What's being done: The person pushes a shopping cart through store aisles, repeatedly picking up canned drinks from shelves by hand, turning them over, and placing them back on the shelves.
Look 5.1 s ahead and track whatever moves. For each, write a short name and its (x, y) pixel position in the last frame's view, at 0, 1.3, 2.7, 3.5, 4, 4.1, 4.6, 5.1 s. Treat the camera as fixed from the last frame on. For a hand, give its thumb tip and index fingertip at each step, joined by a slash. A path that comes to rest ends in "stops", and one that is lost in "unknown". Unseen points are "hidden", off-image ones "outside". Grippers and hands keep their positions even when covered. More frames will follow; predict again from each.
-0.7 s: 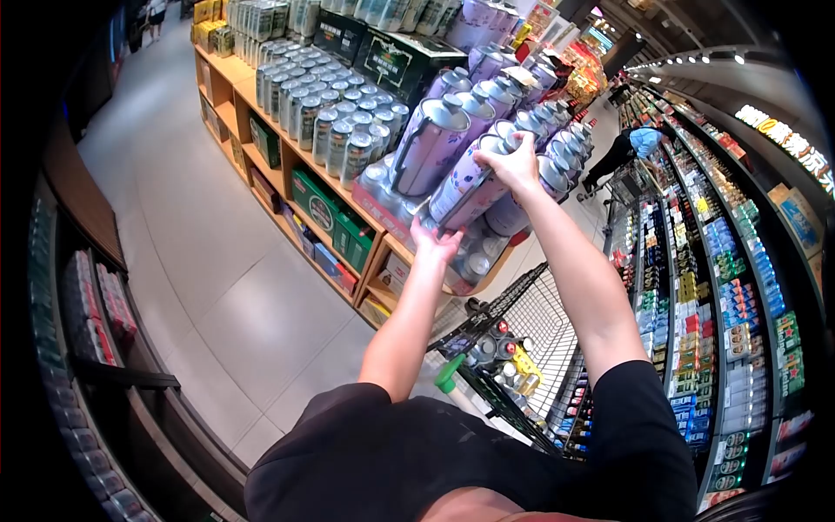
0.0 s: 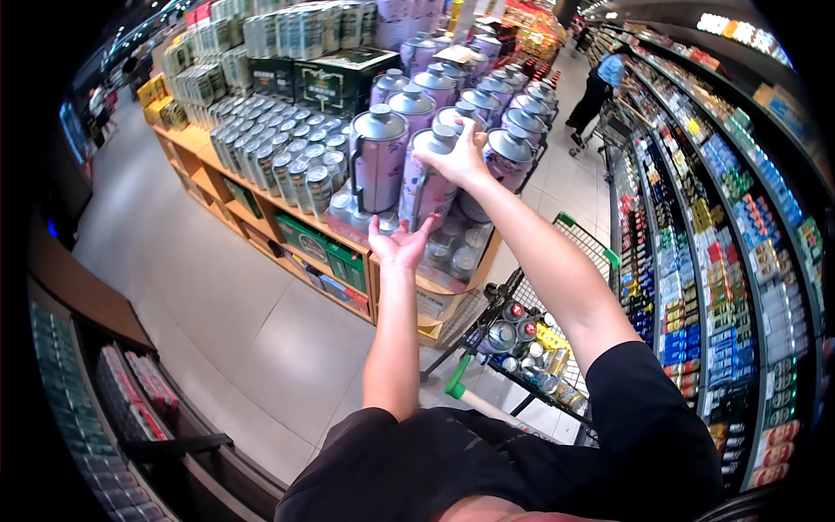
large purple drink can: (431, 176) (416, 167) stops
wire shopping cart with green trim: (538, 326) (571, 365) (521, 486) (440, 477) (372, 452) (360, 442) (298, 396) (252, 350)
left hand: (378, 214)/(402, 218) (532, 425)/(509, 417) outside outside outside outside (305, 512)/(306, 509) (244, 456)/(246, 457)
right hand: (417, 157)/(464, 121) (607, 413)/(610, 401) (593, 467)/(595, 448) (523, 475)/(534, 427) (471, 455)/(472, 402) (457, 444)/(457, 391) (386, 394)/(382, 337) (311, 330)/(312, 282)

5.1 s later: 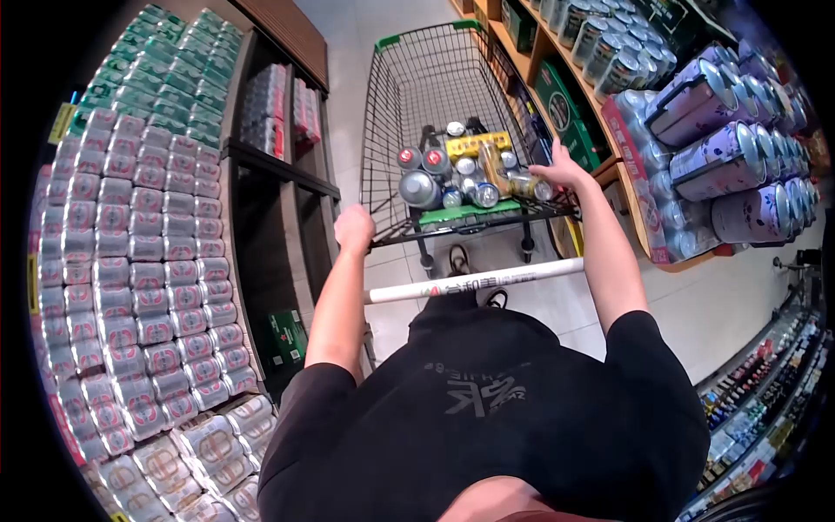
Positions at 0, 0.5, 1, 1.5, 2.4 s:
wire shopping cart with green trim: (450, 141) (427, 80) (418, 45) (414, 14) outside
left hand: (362, 216)/(361, 219) (350, 139)/(351, 143) (345, 92)/(345, 96) (346, 52)/(345, 58) (348, 3)/(348, 7)
right hand: (528, 170)/(558, 135) (506, 102)/(532, 77) (489, 67)/(514, 44) (471, 22)/(494, 10) outside

